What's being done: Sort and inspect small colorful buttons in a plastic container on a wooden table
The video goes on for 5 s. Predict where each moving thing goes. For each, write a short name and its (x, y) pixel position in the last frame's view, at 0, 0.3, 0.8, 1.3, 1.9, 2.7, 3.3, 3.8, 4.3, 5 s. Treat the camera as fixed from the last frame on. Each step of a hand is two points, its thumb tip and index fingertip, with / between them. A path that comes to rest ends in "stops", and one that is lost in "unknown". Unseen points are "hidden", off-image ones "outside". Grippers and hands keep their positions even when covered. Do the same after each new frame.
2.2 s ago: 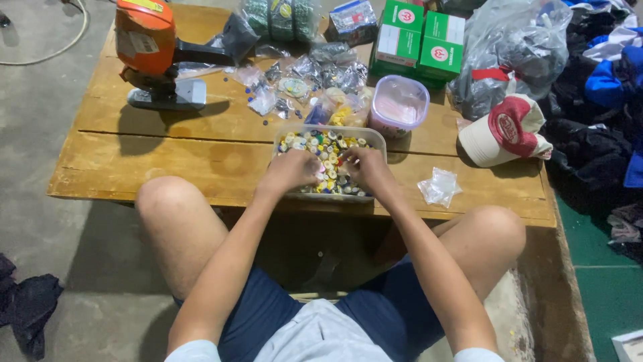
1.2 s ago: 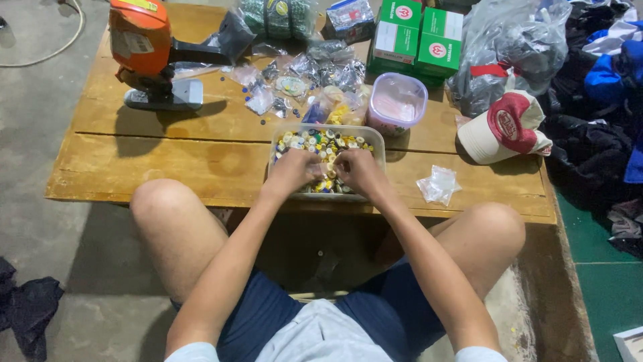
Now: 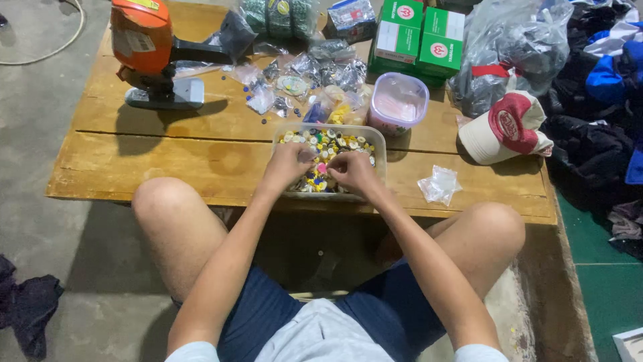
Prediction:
small clear plastic bag: (305, 156) (304, 155) (317, 171) (313, 156) (311, 148) (305, 143) (308, 143) (319, 159) (316, 160) (301, 152)
left hand: (314, 168)/(315, 159) (312, 168)/(312, 157) (317, 179)/(325, 171) (330, 166)/(327, 160) (332, 156)/(325, 143) (330, 148)/(324, 139) (327, 141)/(326, 141) (334, 149)/(335, 155) (326, 140)/(334, 149) (306, 165)/(299, 163)
right hand: (328, 174)/(327, 169) (331, 174)/(326, 171) (335, 186)/(334, 182) (336, 163)/(334, 157) (328, 155)/(329, 152) (330, 150)/(331, 147) (343, 136)/(342, 135) (326, 154)/(326, 148) (326, 164)/(314, 156) (344, 170)/(352, 166)

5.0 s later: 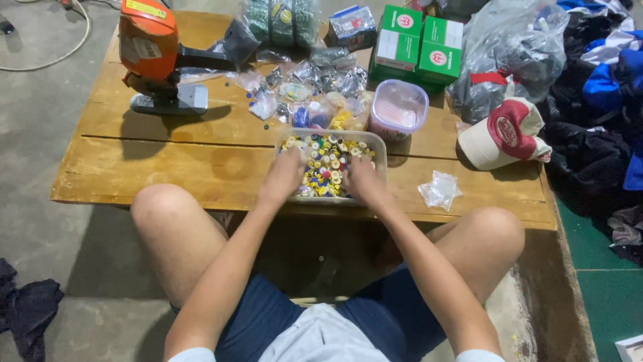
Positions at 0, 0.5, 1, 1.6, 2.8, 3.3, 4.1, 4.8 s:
small clear plastic bag: (302, 157) (313, 156) (316, 165) (318, 159) (318, 165) (319, 158) (325, 159) (307, 145)
left hand: (307, 169)/(300, 168) (323, 157)/(324, 155) (320, 180)/(318, 163) (325, 160)/(330, 145) (326, 170)/(326, 161) (332, 161)/(332, 155) (330, 142)/(339, 145) (326, 135)/(323, 139)
right hand: (344, 174)/(352, 170) (336, 167)/(335, 163) (335, 173)/(332, 165) (333, 184)/(331, 178) (341, 160)/(338, 151) (345, 159)/(344, 155) (340, 144)/(344, 132) (346, 145)/(345, 141)

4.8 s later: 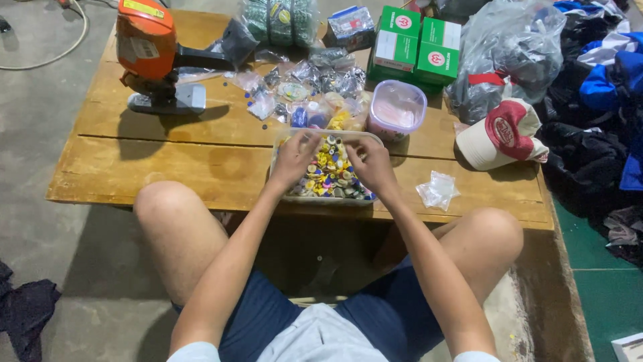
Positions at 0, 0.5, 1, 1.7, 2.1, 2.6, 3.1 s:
small clear plastic bag: (306, 147) (305, 164) (305, 168) (309, 156) (301, 166) (300, 159) (306, 170)
left hand: (325, 137)/(322, 141) (309, 180)/(302, 168) (294, 179)/(297, 175) (325, 164)/(322, 157) (295, 188)/(294, 178) (296, 173)/(299, 167) (310, 178)/(307, 175)
right hand: (345, 147)/(344, 143) (340, 165)/(340, 164) (348, 159)/(342, 148) (329, 165)/(328, 156) (332, 160)/(333, 153) (331, 158)/(333, 150) (333, 194)/(335, 194)

